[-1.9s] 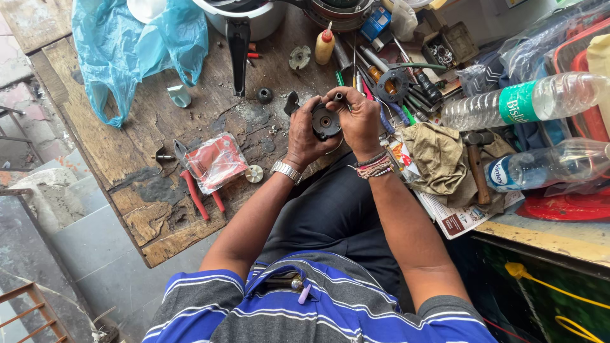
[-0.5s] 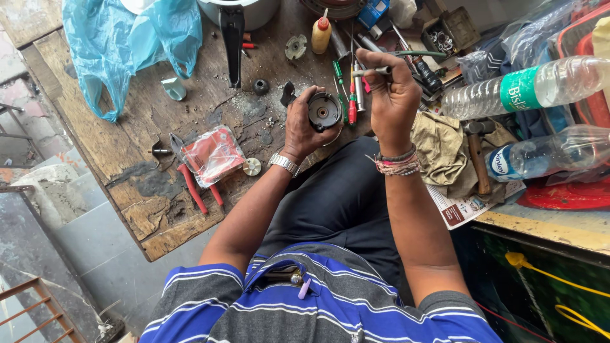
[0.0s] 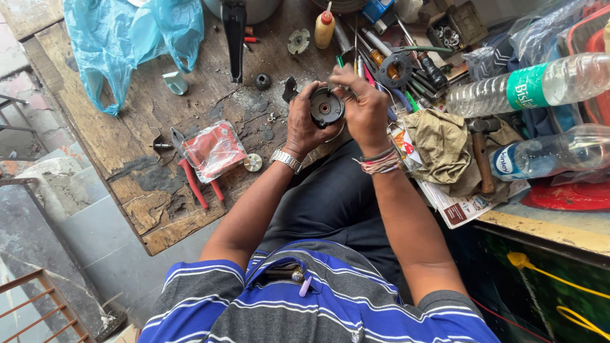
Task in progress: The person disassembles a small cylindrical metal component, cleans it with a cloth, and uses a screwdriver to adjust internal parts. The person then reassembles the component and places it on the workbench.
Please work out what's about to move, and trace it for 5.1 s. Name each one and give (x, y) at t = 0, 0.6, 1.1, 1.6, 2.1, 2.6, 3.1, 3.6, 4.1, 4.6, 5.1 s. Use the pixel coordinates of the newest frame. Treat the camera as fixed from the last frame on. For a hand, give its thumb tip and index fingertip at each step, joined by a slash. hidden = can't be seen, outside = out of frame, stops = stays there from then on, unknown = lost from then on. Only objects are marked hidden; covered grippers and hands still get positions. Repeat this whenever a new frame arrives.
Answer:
small metal socket spanner: (341, 89) (362, 95) stops
left hand: (341, 121)/(316, 83) (295, 71)/(284, 58) (297, 56)/(295, 55) (288, 47)/(288, 47) (373, 314)/(394, 307) (334, 92)/(331, 81) (337, 114)/(339, 109) (342, 109)/(343, 105) stops
right hand: (337, 88)/(334, 77) (357, 92)/(359, 81) (355, 90)/(357, 79) (354, 91)/(355, 82) (354, 90)/(355, 83) (360, 86)/(359, 80) stops

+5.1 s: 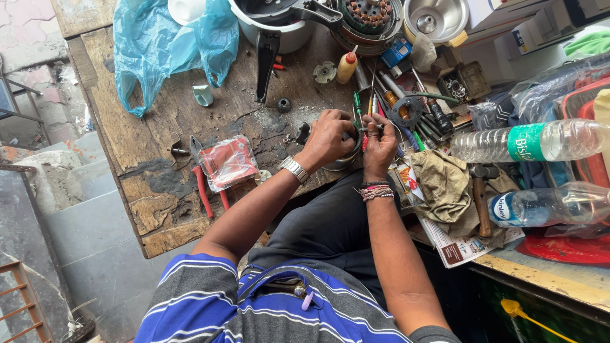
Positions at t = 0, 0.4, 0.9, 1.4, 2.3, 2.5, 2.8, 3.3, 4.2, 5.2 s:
small metal socket spanner: (373, 128) (373, 127) (373, 127) (373, 127) (372, 128) (370, 129) (370, 128) (370, 129) (373, 127) (349, 140)
left hand: (350, 143)/(353, 136) (350, 144)/(352, 136) (349, 143)/(354, 136) (351, 143)/(352, 136) (300, 87)/(302, 84) (312, 96)/(314, 88) (321, 93)/(321, 86) (314, 89)/(316, 85) (412, 321)/(426, 312) (327, 126)/(330, 126)
right hand: (371, 121)/(373, 115) (371, 121)/(372, 115) (371, 121)/(373, 115) (371, 121)/(374, 115) (370, 122)/(372, 116) (368, 123)/(371, 117) (368, 123)/(371, 118) (368, 123)/(370, 117) (368, 122)/(370, 116) (335, 134)/(338, 124)

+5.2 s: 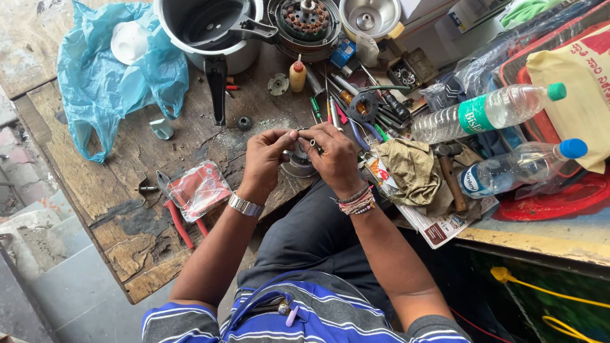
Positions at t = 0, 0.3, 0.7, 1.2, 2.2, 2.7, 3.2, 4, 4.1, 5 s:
small steel mixer jar with black base and handle: (299, 160) (299, 160) (299, 160) (298, 144) stops
left hand: (292, 134)/(296, 134) (293, 137)/(297, 136) (275, 142)/(269, 136) (318, 164)/(279, 124) (319, 163)/(279, 118) (319, 163)/(281, 119) (320, 161)/(288, 119) stops
right hand: (299, 141)/(300, 131) (300, 143)/(302, 136) (304, 143)/(308, 136) (305, 146)/(304, 139) (299, 148)/(302, 146) (305, 152)/(304, 152) (315, 148)/(305, 148) (301, 144)/(299, 140) stops

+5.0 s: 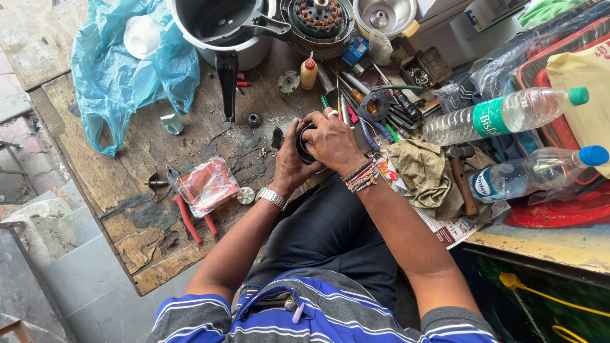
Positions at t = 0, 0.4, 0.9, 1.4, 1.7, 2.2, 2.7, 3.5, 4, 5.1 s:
small metal socket spanner: hidden hidden hidden hidden hidden (349, 105) (328, 117) (315, 125) (312, 126) (317, 125)
left hand: (328, 162)/(296, 118) (327, 162)/(296, 118) (327, 162)/(297, 119) (326, 161)/(296, 119) (326, 161)/(299, 119) (322, 149)/(292, 122) (324, 147)/(296, 115) (322, 146)/(297, 114) (321, 148)/(296, 115) (319, 150)/(294, 118)
right hand: (306, 143)/(307, 139) (307, 144)/(307, 141) (308, 144)/(307, 141) (309, 144)/(307, 140) (309, 144)/(309, 141) (342, 106)/(344, 91) (327, 116)/(328, 92) (312, 127)/(308, 103) (309, 126)/(306, 102) (311, 127)/(303, 109)

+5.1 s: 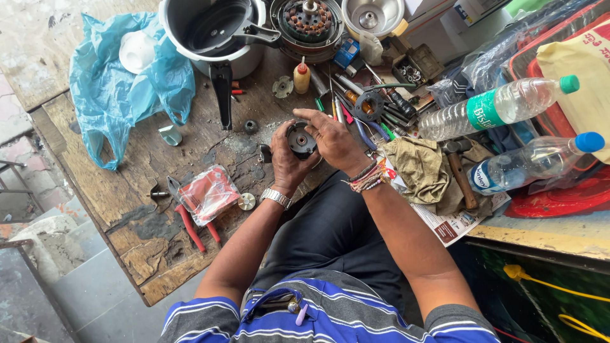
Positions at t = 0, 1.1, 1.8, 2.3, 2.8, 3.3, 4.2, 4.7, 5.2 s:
small metal socket spanner: (314, 128) (313, 121) (317, 121) stops

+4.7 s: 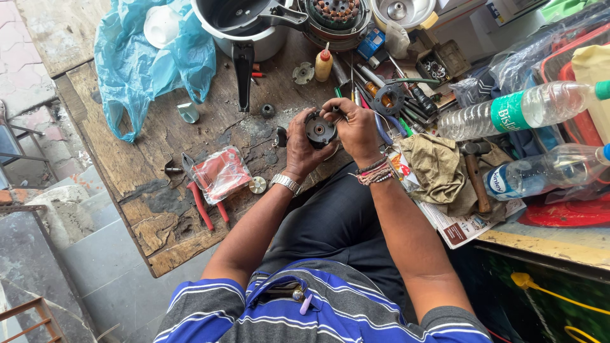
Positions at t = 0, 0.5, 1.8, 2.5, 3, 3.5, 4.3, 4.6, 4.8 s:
small metal socket spanner: (336, 111) (337, 110) (334, 105) (321, 116) (314, 116) stops
right hand: (330, 113)/(323, 104) (335, 114)/(325, 106) (335, 102)/(336, 93) (315, 119)/(311, 97) (313, 122)/(312, 103) (313, 120)/(306, 101) (314, 125)/(304, 107) (317, 124)/(312, 100) (316, 121)/(309, 99)

